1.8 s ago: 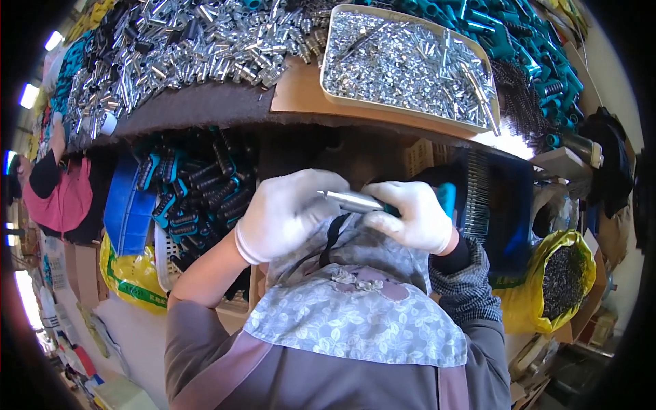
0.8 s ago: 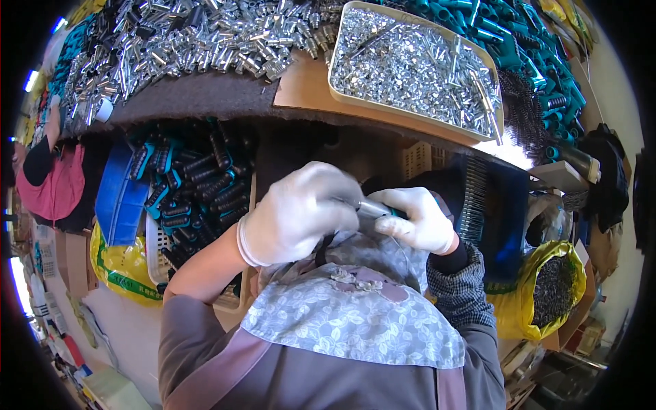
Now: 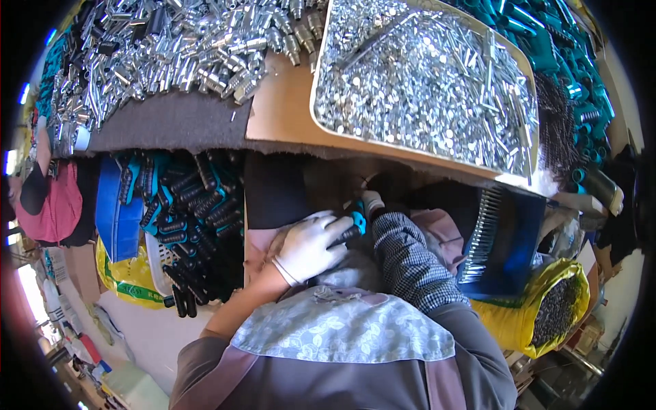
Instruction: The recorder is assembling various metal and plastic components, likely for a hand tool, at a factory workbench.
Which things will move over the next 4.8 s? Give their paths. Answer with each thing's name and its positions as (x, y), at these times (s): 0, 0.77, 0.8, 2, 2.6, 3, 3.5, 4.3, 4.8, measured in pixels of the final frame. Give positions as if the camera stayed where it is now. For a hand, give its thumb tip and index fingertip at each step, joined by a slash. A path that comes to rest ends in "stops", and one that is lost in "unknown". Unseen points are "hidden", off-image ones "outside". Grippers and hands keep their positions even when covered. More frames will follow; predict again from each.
teal and black hand tool with metal nozzle: (353, 223) (358, 219) (365, 218) (357, 202) (104, 295) hidden hidden hidden hidden
slotted metal tube assembly: hidden hidden hidden hidden hidden hidden hidden (157, 30) (132, 103)
left hand: (339, 249)/(344, 221) (356, 240)/(355, 213) (365, 239)/(365, 212) (350, 221)/(347, 202) (108, 307)/(98, 303) (172, 268)/(171, 270) (161, 141)/(167, 116) (142, 11)/(151, 10) (85, 106)/(99, 95)
right hand: (347, 192)/(344, 194) (345, 191)/(346, 191) (353, 191)/(354, 192) (366, 166)/(356, 164) (381, 172)/(371, 173) (374, 185)/(366, 185) (419, 82)/(381, 71) outside outside

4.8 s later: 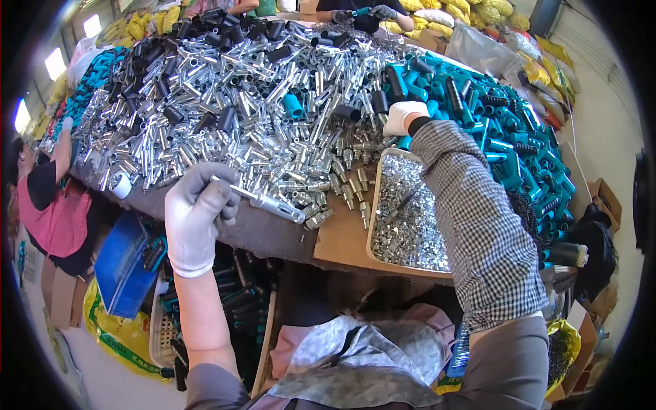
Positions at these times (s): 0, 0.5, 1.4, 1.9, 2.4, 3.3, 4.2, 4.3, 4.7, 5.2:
slotted metal tube assembly: (269, 203) (279, 221) (400, 339) (380, 344) (381, 340) (379, 355) (375, 344) (372, 343) (377, 343) (380, 324)
wide wire coil spring: hidden hidden hidden (390, 371) (388, 352) hidden hidden hidden hidden (398, 309)
left hand: (223, 179)/(231, 175) (213, 204)/(221, 202) (409, 345)/(399, 325) (392, 353)/(397, 326) (388, 340)/(362, 300) (366, 366)/(384, 347) (370, 352)/(371, 340) (367, 348)/(371, 336) (368, 351)/(376, 336) (384, 339)/(374, 318)
right hand: (388, 130)/(399, 123) (407, 97)/(411, 93) (408, 354)/(395, 337) (398, 349)/(376, 341) (401, 328)/(380, 326) (387, 322)/(372, 329) (461, 337)/(461, 333) (459, 338)/(460, 333) (472, 332)/(476, 328) (404, 345)/(394, 331)

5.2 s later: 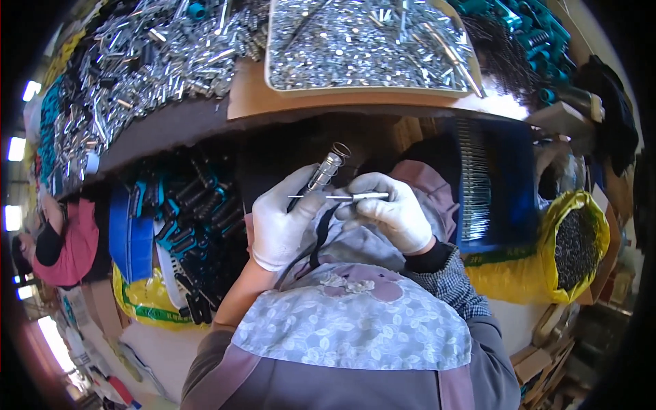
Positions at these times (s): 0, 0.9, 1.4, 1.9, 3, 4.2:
slotted metal tube assembly: (321, 176) (311, 202) (323, 213) (326, 213) (257, 188) (273, 196)
wide wire coil spring: (339, 153) (343, 183) (357, 197) (351, 202) hidden (298, 178)
thin steel plunger rod: (348, 197) (399, 171) (381, 190) (364, 198) hidden hidden
left hand: (326, 194)/(316, 172) (310, 216)/(307, 190) (322, 230)/(322, 204) (325, 231)/(324, 206) (258, 205)/(249, 186) (271, 211)/(267, 189)
right hand: (363, 202)/(350, 185) (421, 174)/(420, 166) (377, 202)/(374, 189) (350, 213)/(355, 194) (269, 157)/(262, 155) (321, 247)/(317, 231)

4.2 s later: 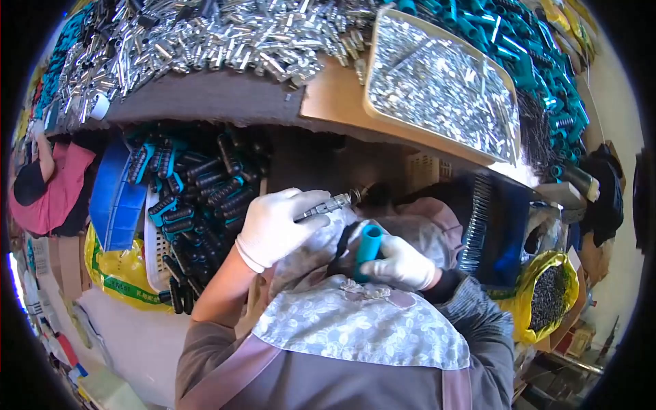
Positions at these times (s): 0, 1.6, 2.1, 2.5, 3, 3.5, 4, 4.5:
slotted metal tube assembly: (324, 207) (356, 260) (367, 254) (376, 250) (387, 244) (379, 247) (385, 249) (398, 248)
teal plastic tool housing: (368, 251) (386, 257) (386, 262) (395, 258) (390, 244) (383, 247) (387, 251) (398, 249)
left hand: (319, 222)/(319, 198) (368, 274)/(375, 246) (380, 275)/(390, 246) (388, 272)/(396, 246) (377, 261)/(392, 231) (360, 256)/(378, 235) (375, 264)/(382, 243) (387, 264)/(396, 240)
right hand: (363, 265)/(355, 248) (394, 254)/(378, 238) (391, 252)/(378, 247) (404, 228)/(379, 231) (427, 236)/(415, 224) (421, 240)/(395, 246) (517, 130)/(516, 122) (507, 104)/(506, 99)

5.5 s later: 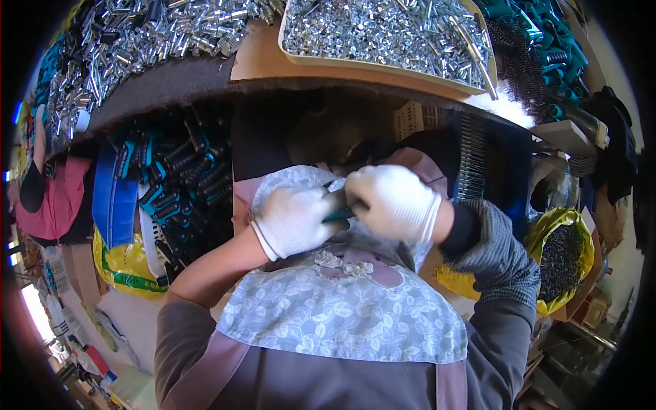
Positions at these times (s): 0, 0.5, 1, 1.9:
teal plastic tool housing: (338, 214) (346, 198) (354, 185) (343, 168)
small dark coil spring: hidden hidden (355, 186) (343, 168)
left hand: (339, 227)/(338, 201) (336, 212)/(351, 185) (338, 204)/(343, 172) (323, 191)/(330, 154)
right hand: (354, 207)/(358, 200) (345, 207)/(358, 204) (385, 30)/(390, 31) (385, 61)/(384, 56)

